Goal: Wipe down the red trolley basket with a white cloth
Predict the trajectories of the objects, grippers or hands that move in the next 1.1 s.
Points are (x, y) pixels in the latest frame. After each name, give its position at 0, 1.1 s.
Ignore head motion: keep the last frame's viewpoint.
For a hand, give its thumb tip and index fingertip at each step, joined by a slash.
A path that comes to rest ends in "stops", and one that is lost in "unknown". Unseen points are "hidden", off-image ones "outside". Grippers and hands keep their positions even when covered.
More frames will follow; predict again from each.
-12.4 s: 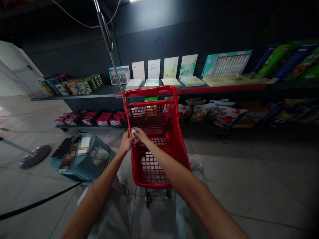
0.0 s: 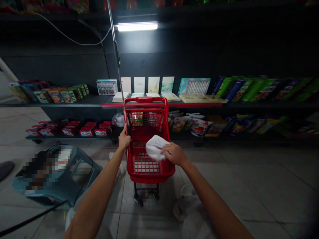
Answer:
white cloth: (157, 147) (147, 166)
right hand: (165, 152)/(161, 156) (146, 165)/(147, 166)

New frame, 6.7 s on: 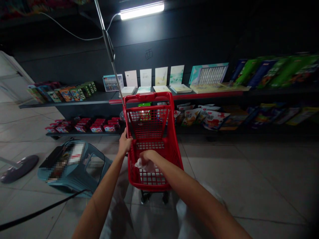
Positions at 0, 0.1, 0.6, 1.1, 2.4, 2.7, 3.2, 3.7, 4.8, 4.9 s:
red shopping trolley: (153, 145) (152, 144) (151, 139) (151, 140) (154, 134) (156, 133) (159, 133) (163, 131) (175, 133) (178, 133)
white cloth: (145, 165) (142, 162) (145, 163) (158, 149) (151, 156) (150, 159) (147, 156) (154, 143) (197, 120) (203, 118)
left hand: (131, 140)/(128, 127) (131, 139)/(128, 126) (131, 136)/(129, 124) (132, 133)/(130, 126) (154, 169)/(151, 176) (151, 163)/(148, 170) (145, 161)/(146, 166) (141, 158)/(141, 163) (133, 148)/(137, 149) (133, 147)/(137, 149)
right hand: (143, 166)/(143, 164) (144, 164)/(143, 163) (154, 163)/(149, 166) (165, 151)/(160, 151) (158, 156)/(155, 156) (155, 160)/(152, 159) (147, 160)/(150, 159) (157, 146)/(157, 145) (198, 125)/(197, 124) (203, 124)/(202, 123)

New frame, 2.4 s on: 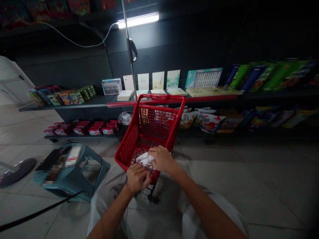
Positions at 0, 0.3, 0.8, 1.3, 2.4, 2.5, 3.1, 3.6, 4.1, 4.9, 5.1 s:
red shopping trolley: (150, 137) (151, 136) (154, 136) (157, 134) (170, 136) (172, 136) (173, 136) (171, 135) (170, 133) (168, 131) (167, 131)
white cloth: (146, 159) (145, 161) (141, 159) (149, 146) (190, 124) (195, 122) (159, 137) (177, 131) (168, 134) (206, 130) (203, 128)
left hand: (149, 171)/(145, 179) (145, 166)/(143, 173) (140, 164)/(141, 168) (135, 161)/(136, 166) (129, 150)/(133, 152) (129, 150)/(133, 152) (140, 156)/(139, 156) (139, 153)/(138, 153) stops
right hand: (152, 159)/(150, 158) (149, 163)/(147, 162) (141, 163)/(144, 162) (152, 149)/(152, 148) (191, 129)/(190, 128) (195, 128)/(195, 126) (163, 140)/(162, 140) (181, 138)/(179, 137) (167, 144)/(165, 143) (197, 136)/(201, 133) (187, 135)/(195, 129)

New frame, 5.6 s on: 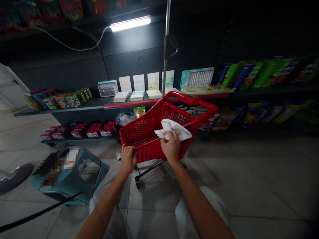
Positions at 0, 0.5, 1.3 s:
white cloth: (173, 130) (145, 141) (170, 137)
right hand: (165, 138)/(163, 135) (147, 152)/(143, 150) (160, 141)/(164, 139)

